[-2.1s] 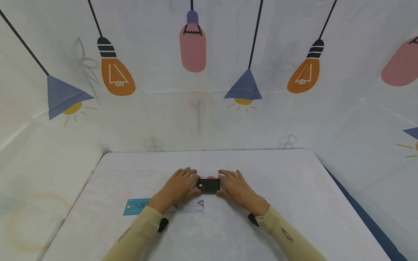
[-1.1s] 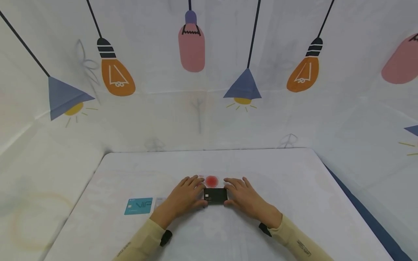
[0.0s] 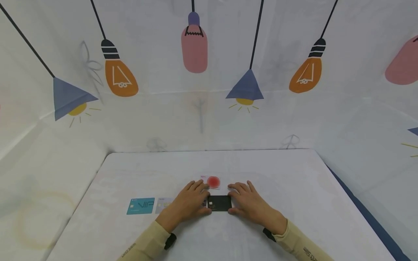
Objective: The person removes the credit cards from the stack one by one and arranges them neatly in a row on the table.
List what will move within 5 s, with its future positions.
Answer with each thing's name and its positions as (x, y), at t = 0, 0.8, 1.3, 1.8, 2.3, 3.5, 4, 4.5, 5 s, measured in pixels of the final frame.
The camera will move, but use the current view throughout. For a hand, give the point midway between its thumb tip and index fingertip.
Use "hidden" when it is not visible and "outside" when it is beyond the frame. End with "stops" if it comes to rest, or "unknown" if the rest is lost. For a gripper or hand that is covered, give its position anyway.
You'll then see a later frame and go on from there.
left hand: (210, 206) (211, 206) (210, 205) (201, 192) (198, 185) (202, 183) stops
right hand: (230, 207) (230, 206) (230, 206) (232, 200) (226, 195) (218, 185) stops

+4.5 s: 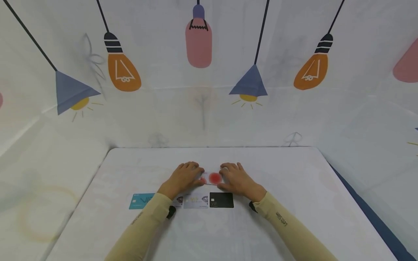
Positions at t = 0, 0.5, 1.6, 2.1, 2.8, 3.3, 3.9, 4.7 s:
white card with red circles: (212, 178) (211, 178) (211, 179) (215, 180) (223, 186) (233, 190) (241, 195) (246, 199)
left hand: (204, 179) (204, 179) (204, 180) (207, 182) (215, 187) (224, 192) (233, 198) (238, 203)
right hand: (219, 182) (219, 182) (220, 182) (225, 183) (234, 190) (244, 193) (252, 198) (258, 203)

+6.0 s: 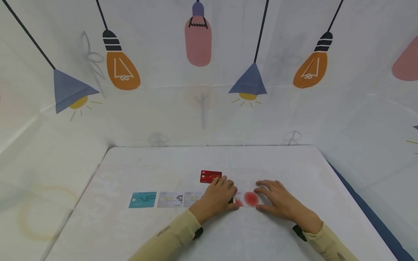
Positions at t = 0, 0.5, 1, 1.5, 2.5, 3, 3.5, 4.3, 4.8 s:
left hand: (239, 201) (238, 201) (233, 194) (219, 185) (204, 178) stops
right hand: (258, 203) (258, 203) (256, 200) (253, 196) (242, 188) (229, 184) (220, 180) stops

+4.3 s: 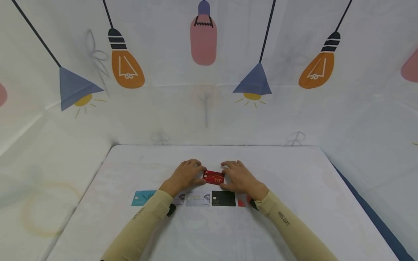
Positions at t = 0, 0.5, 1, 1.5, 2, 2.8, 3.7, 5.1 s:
red VIP card: (214, 178) (214, 178) (216, 178) (219, 179) (224, 182) (241, 187) (264, 190) (279, 201)
left hand: (205, 177) (205, 179) (207, 181) (209, 181) (215, 183) (233, 188) (257, 192) (268, 203)
right hand: (222, 182) (221, 181) (224, 181) (226, 182) (233, 186) (252, 190) (276, 195) (289, 204)

